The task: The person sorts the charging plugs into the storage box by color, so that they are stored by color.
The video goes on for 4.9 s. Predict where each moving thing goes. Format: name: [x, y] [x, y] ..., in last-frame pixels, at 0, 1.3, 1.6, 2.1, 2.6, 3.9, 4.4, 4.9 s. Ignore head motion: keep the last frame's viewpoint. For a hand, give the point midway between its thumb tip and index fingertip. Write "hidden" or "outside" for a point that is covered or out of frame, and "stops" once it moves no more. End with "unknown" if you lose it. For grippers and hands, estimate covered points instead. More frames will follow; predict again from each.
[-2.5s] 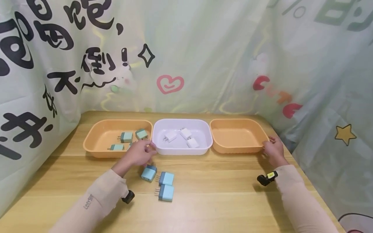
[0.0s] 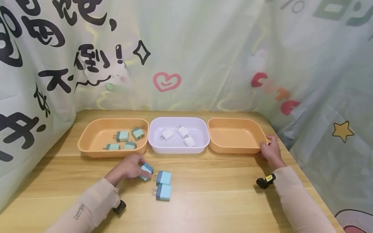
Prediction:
blue two-tone charging plug: [146, 172] [158, 165] [166, 162] [179, 154] [194, 144] [226, 135] [223, 135] [225, 132]
left hand: [151, 173] [162, 164] [172, 159] [186, 151] [200, 141] [227, 128] [222, 127] [221, 125]

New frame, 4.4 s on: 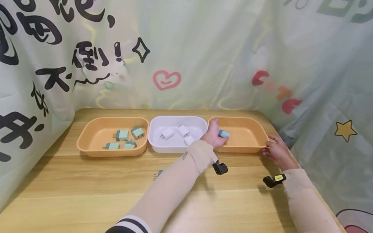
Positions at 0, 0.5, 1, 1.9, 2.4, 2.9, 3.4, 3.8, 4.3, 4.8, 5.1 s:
blue two-tone charging plug: [160, 173] [160, 173] [160, 173] [160, 173] [160, 173] [165, 180] [165, 179] [164, 179] [162, 176] [166, 170] [168, 165]
left hand: [222, 126] [221, 124] [221, 123] [190, 148] [179, 165] [171, 173] [169, 177] [168, 178] [167, 177] [173, 168] [175, 164]

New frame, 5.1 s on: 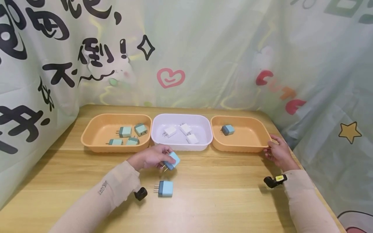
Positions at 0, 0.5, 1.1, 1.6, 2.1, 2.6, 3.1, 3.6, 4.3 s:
blue two-tone charging plug: [172, 161] [182, 153] [190, 149] [200, 144] [212, 138] [220, 135] [225, 133] [223, 134] [222, 136]
left hand: [178, 161] [188, 151] [197, 145] [205, 140] [214, 133] [221, 127] [225, 125] [225, 124] [222, 125]

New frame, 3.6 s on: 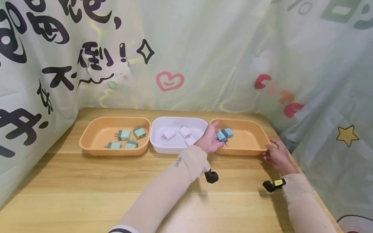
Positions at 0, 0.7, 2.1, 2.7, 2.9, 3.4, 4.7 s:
blue two-tone charging plug: [165, 194] [165, 194] [165, 194] [165, 194] [165, 194] [165, 193] [179, 174]
left hand: [224, 127] [220, 128] [198, 163] [177, 182] [174, 187] [169, 193] [183, 174]

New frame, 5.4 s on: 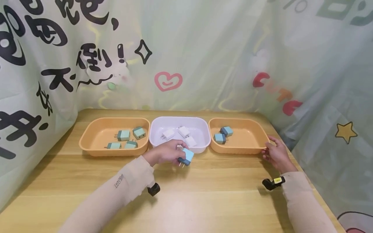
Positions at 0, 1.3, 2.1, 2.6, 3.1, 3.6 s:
blue two-tone charging plug: [186, 157] [211, 136] [226, 134] [228, 135] [229, 138] [239, 142]
left hand: [190, 155] [214, 132] [226, 125] stops

